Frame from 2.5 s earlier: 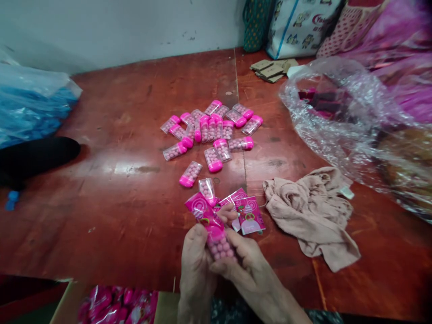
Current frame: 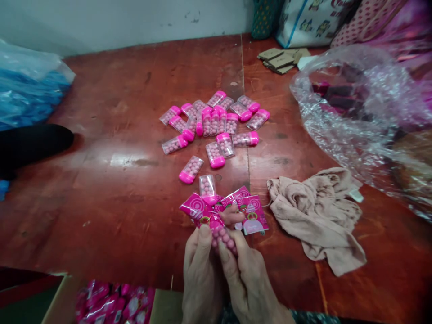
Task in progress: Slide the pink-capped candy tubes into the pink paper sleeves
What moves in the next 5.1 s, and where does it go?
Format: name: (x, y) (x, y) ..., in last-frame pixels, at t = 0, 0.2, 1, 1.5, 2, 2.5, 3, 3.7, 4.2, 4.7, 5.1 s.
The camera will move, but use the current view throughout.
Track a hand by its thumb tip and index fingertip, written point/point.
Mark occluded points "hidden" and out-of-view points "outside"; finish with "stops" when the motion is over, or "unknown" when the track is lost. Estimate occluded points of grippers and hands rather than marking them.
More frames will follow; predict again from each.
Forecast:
pink-capped candy tube: (221, 236) (215, 235) (219, 236) (222, 237) (220, 251) (211, 263) (212, 252) hidden hidden hidden hidden
pink printed sleeve: (199, 211) (192, 211) (199, 213) (202, 215) (203, 231) (200, 242) (207, 241) hidden hidden hidden hidden
beige cloth: (317, 214) (317, 214) (317, 214) (317, 214) (317, 214) (317, 214) (317, 214) (313, 204) (315, 204) (319, 216) (319, 216)
left hand: (209, 219)/(225, 218) (198, 215)/(218, 215) (197, 217)/(218, 219) (210, 222)/(225, 216) (210, 247)/(227, 242) (198, 252)/(221, 240) (208, 249)/(226, 240) unknown

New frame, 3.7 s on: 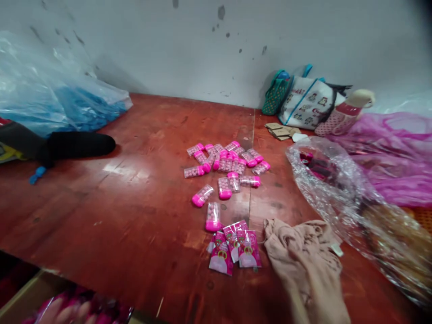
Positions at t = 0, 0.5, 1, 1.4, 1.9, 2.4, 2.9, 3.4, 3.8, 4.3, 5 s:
pink printed sleeve: (248, 249) (248, 249) (246, 245) (246, 248) (243, 245) (245, 257) (242, 262) (229, 256) (232, 258) (229, 261) (228, 257)
beige cloth: (302, 248) (304, 250) (306, 260) stops
right hand: (275, 273)/(280, 254) (301, 256)/(294, 252) (255, 248)/(252, 247) (261, 255)/(252, 243) (254, 253)/(255, 248) (256, 261)/(251, 255) (237, 273)/(236, 276) (237, 272)/(231, 278) (242, 268)/(237, 282) (244, 264)/(238, 266) (245, 259)/(239, 258)

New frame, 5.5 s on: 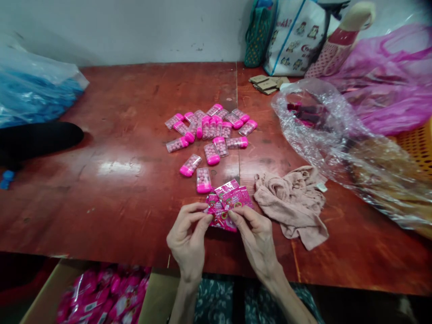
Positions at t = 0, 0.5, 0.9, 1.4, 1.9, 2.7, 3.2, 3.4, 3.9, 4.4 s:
pink printed sleeve: (221, 218) (210, 219) (215, 227) (218, 226) (219, 224) (175, 210) (172, 208) (175, 205) (200, 203) (221, 193)
pink-capped candy tube: (211, 154) (211, 154) (211, 154) (211, 154) (211, 154) (215, 160) (217, 164) (214, 194) (228, 215) (244, 216)
left hand: (209, 216)/(211, 219) (196, 209)/(200, 213) (205, 219)/(208, 223) (205, 220)/(206, 224) (203, 222)/(211, 221) (168, 207)/(165, 204) (161, 204)/(160, 203) (167, 204)/(164, 202) (194, 198)/(192, 194) (227, 190)/(216, 178)
right hand: (232, 213)/(227, 216) (227, 220)/(222, 211) (226, 228)/(222, 217) (227, 222)/(225, 217) (228, 223)/(218, 220) (206, 156)/(198, 156) (219, 170)/(216, 167) (208, 202)/(212, 203) (221, 223)/(217, 216) (241, 227)/(235, 204)

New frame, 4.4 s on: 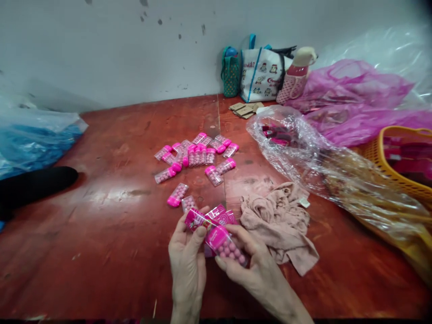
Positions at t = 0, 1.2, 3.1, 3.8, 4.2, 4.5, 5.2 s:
pink printed sleeve: (201, 225) (194, 217) hidden hidden hidden hidden hidden
pink-capped candy tube: (226, 247) (213, 240) hidden hidden hidden hidden hidden
left hand: (205, 222)/(197, 209) (203, 227)/(209, 225) (192, 299)/(198, 282) (240, 208)/(247, 202) (210, 241)/(213, 233) (210, 238)/(208, 229) (221, 234)/(220, 232)
right hand: (220, 261)/(216, 235) (218, 257)/(219, 237) (275, 220)/(277, 227) (268, 227)/(275, 214) (232, 230)/(226, 229) (237, 233)/(227, 223) (228, 238)/(227, 234)

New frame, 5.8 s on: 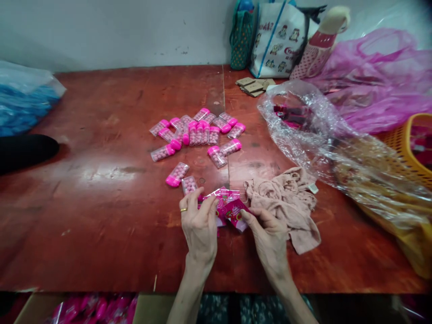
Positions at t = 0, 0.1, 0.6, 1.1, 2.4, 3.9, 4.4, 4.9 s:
pink-capped candy tube: (190, 186) (190, 186) (190, 186) (190, 186) (190, 186) (190, 212) (204, 226) (202, 225)
pink printed sleeve: (236, 214) (236, 215) (231, 217) (228, 219) (220, 219) (159, 219) (179, 219) (181, 211)
left hand: (214, 202)/(218, 196) (211, 202)/(215, 196) (228, 212)/(230, 214) (222, 213)/(226, 214) (217, 221)/(218, 215) (150, 217)/(148, 213) (177, 214)/(166, 208) (185, 210)/(188, 205)
right hand: (243, 212)/(241, 214) (244, 213)/(241, 215) (234, 222)/(233, 212) (236, 219)/(231, 220) (229, 224)/(226, 212) (184, 223)/(193, 210) (198, 239)/(200, 219) (203, 233)/(200, 213)

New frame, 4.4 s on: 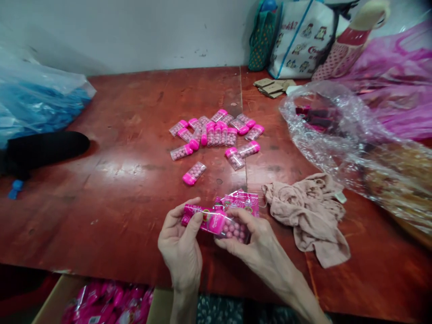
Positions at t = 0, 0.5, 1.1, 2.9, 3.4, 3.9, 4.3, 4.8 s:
pink printed sleeve: (200, 218) (203, 210) (202, 204) hidden hidden hidden hidden hidden
pink printed sleeve: hidden hidden hidden (233, 213) (228, 210) (227, 211) (225, 220) (225, 222)
beige cloth: (308, 213) (308, 213) (308, 213) (308, 204) (312, 211) stops
left hand: (200, 212)/(190, 206) (209, 209)/(209, 204) (213, 209)/(219, 206) unknown
right hand: (220, 240)/(222, 220) (225, 234)/(223, 214) (224, 237)/(222, 213) (287, 206)/(290, 204) (234, 213)/(235, 211) (243, 217)/(235, 209) (230, 228)/(233, 217) (235, 224)/(233, 239)

